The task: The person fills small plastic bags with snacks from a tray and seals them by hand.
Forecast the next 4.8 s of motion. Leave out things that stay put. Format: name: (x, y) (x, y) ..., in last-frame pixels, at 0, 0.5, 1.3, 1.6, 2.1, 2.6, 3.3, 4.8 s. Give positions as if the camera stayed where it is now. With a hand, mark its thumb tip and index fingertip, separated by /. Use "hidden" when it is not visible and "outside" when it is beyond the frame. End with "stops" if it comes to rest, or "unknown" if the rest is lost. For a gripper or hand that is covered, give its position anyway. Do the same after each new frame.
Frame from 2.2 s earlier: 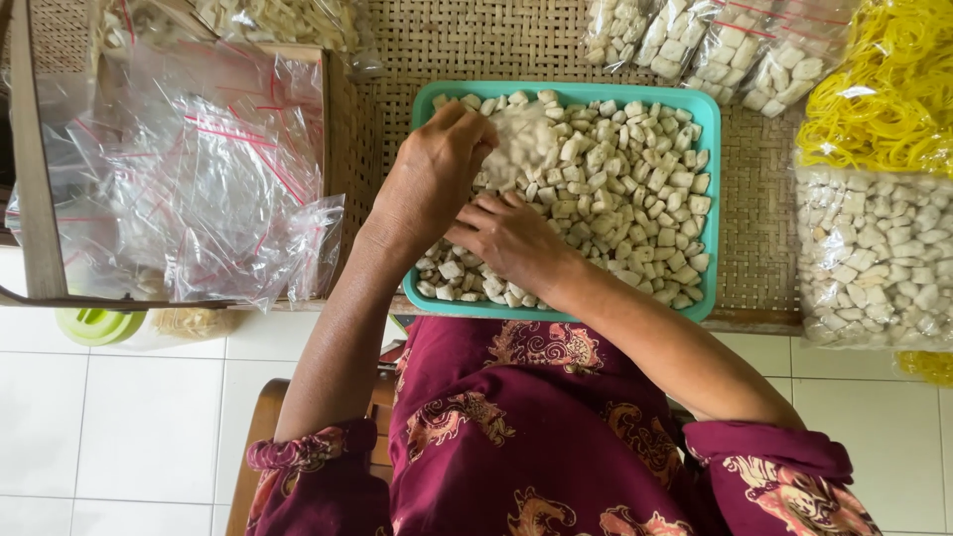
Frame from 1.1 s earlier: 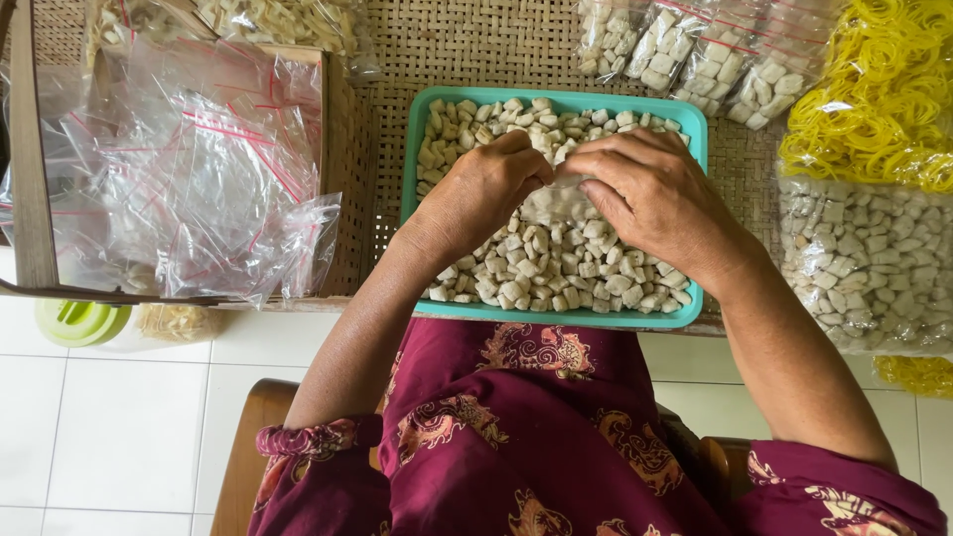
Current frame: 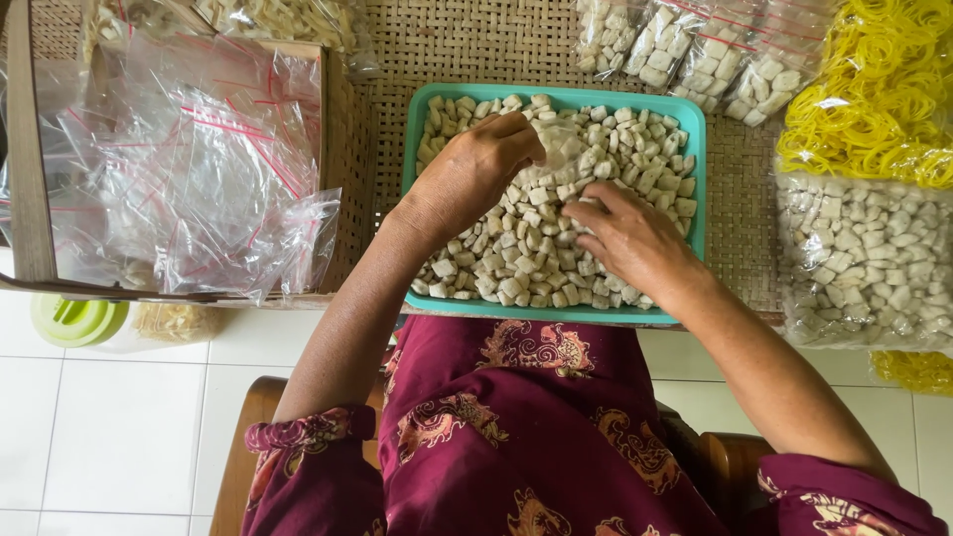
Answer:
small zip bag of snacks: (554, 152) (573, 166) (566, 178) (568, 172) (561, 177) (545, 163) (564, 172) (558, 195)
left hand: (532, 163)/(535, 159) (547, 168)/(553, 178) (552, 182)/(555, 180) (553, 182)/(556, 181) (537, 169)/(540, 175) (523, 156)/(530, 160) (544, 163)/(550, 172) (560, 171)/(569, 168)
right hand: (587, 239)/(568, 206) (616, 170)/(603, 149) (577, 164)/(570, 147) (587, 134)/(570, 125) (632, 156)/(604, 119) (596, 205)/(582, 178) (595, 153)/(565, 119) (591, 191)/(585, 175)

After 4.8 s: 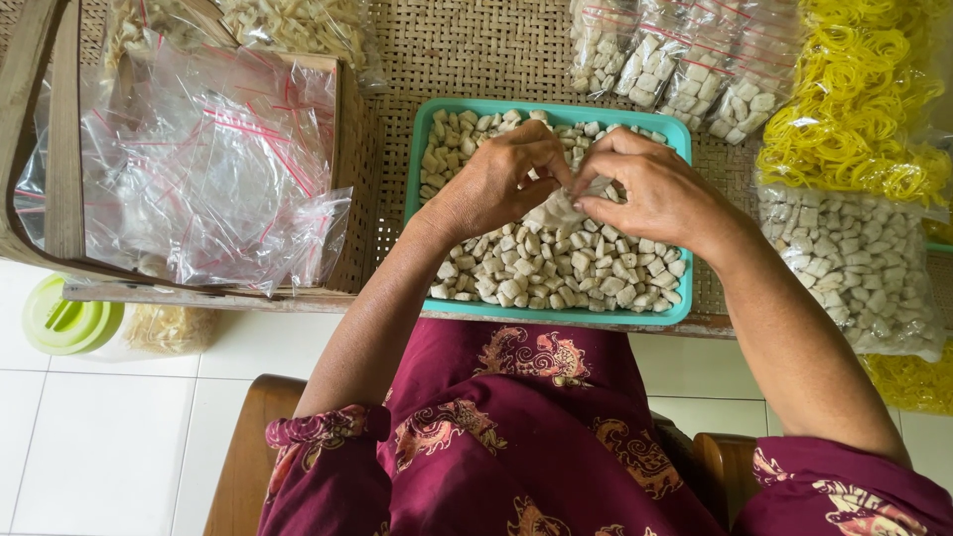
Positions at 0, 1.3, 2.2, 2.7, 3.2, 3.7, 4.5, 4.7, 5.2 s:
small zip bag of snacks: (557, 205) (566, 193) (565, 196) (563, 195) (555, 180) (550, 174) (554, 180) stops
left hand: (559, 183)/(567, 180) (575, 211)/(580, 177) (574, 206)/(581, 172) (575, 194)/(584, 170) (563, 187)/(573, 177) (557, 188)/(563, 160) (558, 200)/(569, 179) stops
right hand: (588, 202)/(581, 188) (601, 178)/(572, 149) (586, 189)/(575, 176) (586, 177)/(584, 172) (588, 159)/(577, 149) (585, 224)/(584, 208) (579, 158)/(577, 144) (595, 152)/(572, 158) (593, 160)/(550, 153)

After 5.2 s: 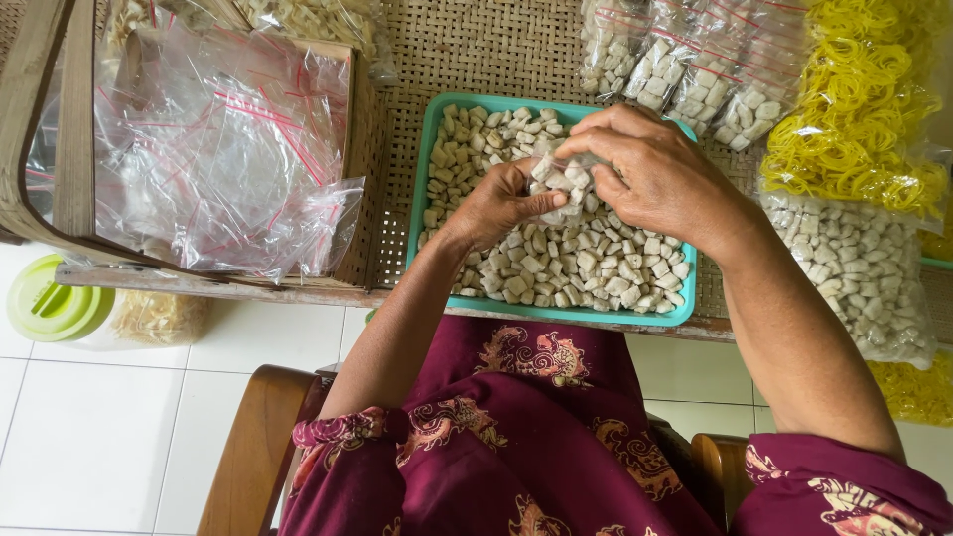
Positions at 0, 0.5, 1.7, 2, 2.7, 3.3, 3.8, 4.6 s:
left hand: (567, 200)/(574, 187) (562, 199)/(577, 176) (567, 208)/(567, 187) (569, 208)/(567, 182) (569, 208)/(569, 192) (562, 166)/(571, 188) (582, 207)/(581, 172) (584, 215)/(575, 176)
right hand: (604, 164)/(561, 156) (605, 159)/(561, 142) (576, 169)/(582, 153) (571, 169)/(567, 165) (579, 187)/(562, 169) (583, 174)/(581, 165) (588, 160)/(588, 132) (586, 162)/(581, 131)

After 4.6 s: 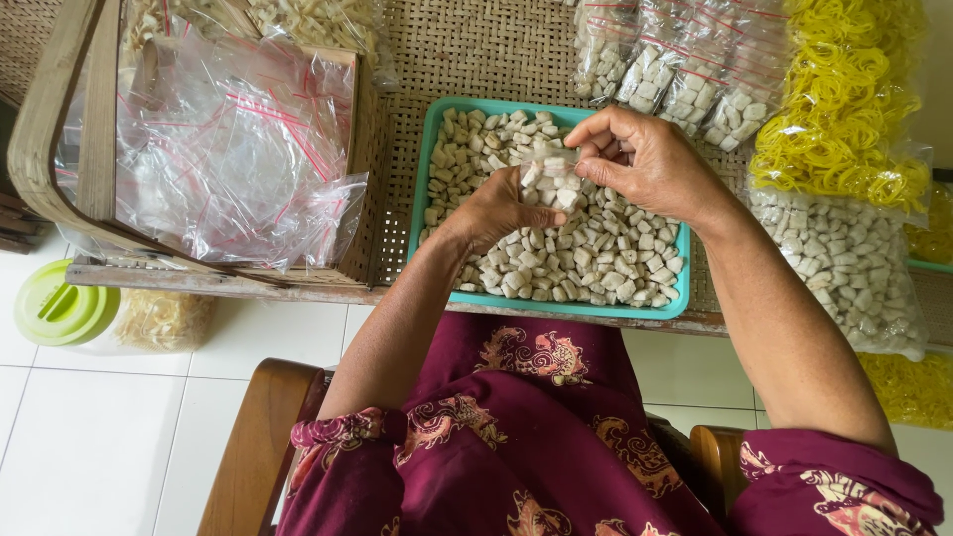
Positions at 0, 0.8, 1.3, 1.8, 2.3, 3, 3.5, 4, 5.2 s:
small zip bag of snacks: (552, 182) (560, 183) (549, 203) (538, 200) (569, 61) outside outside outside outside
left hand: (577, 219)/(568, 183) (567, 193)/(573, 185) (557, 162)/(565, 174) (552, 164)/(546, 168) (547, 207)/(536, 180) (551, 237)/(564, 220) (531, 230)/(541, 217) (344, 203)/(356, 197) (324, 183)/(275, 156)
right hand: (577, 168)/(571, 138) (581, 167)/(570, 142) (559, 181)/(562, 167) (545, 183)/(552, 173) (594, 42)/(597, 47) outside outside (671, 147)/(661, 129) (711, 250)/(708, 238)

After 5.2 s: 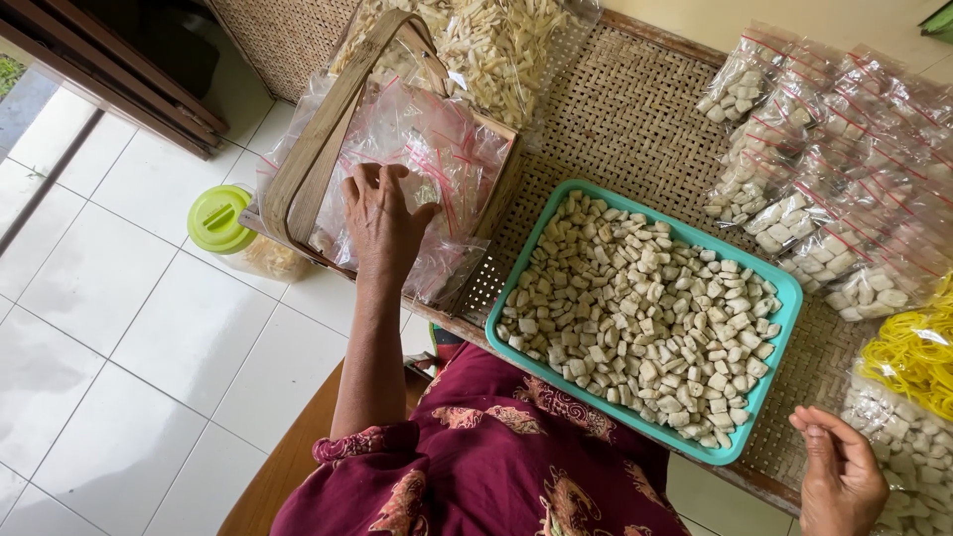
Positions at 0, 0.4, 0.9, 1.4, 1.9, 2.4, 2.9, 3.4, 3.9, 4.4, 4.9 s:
empty clear zip bag: hidden hidden hidden (420, 187) (420, 183) (505, 232) (679, 351) (680, 349) (684, 358) (668, 357) (667, 355)
left hand: (437, 209)/(403, 174) (423, 206)/(419, 204) (429, 202)/(395, 145) (438, 199)/(410, 146) (426, 185)/(409, 177) (507, 217)/(508, 219) (713, 373)/(686, 349) (699, 363)/(670, 349) (688, 345)/(691, 340) (693, 365)/(665, 351) (690, 362)/(673, 349)
right hand: (810, 426)/(812, 411) (801, 421)/(801, 408) (798, 420)/(800, 405) (796, 420)/(795, 403) (795, 415)/(794, 401) (794, 399)/(792, 378) (688, 364)/(700, 323) (699, 355)/(707, 316) (707, 352)/(711, 326) (702, 351)/(695, 339) (695, 353)/(697, 338)

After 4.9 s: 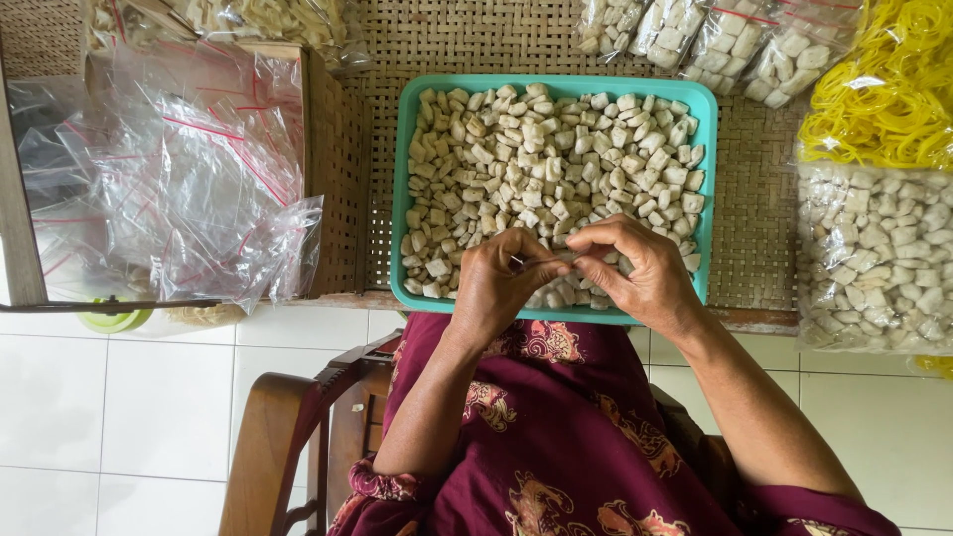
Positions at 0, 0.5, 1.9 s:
empty clear zip bag: (554, 271) (560, 270) (542, 239)
left hand: (576, 269)/(558, 263) (554, 252)/(543, 250) (558, 244)/(565, 258)

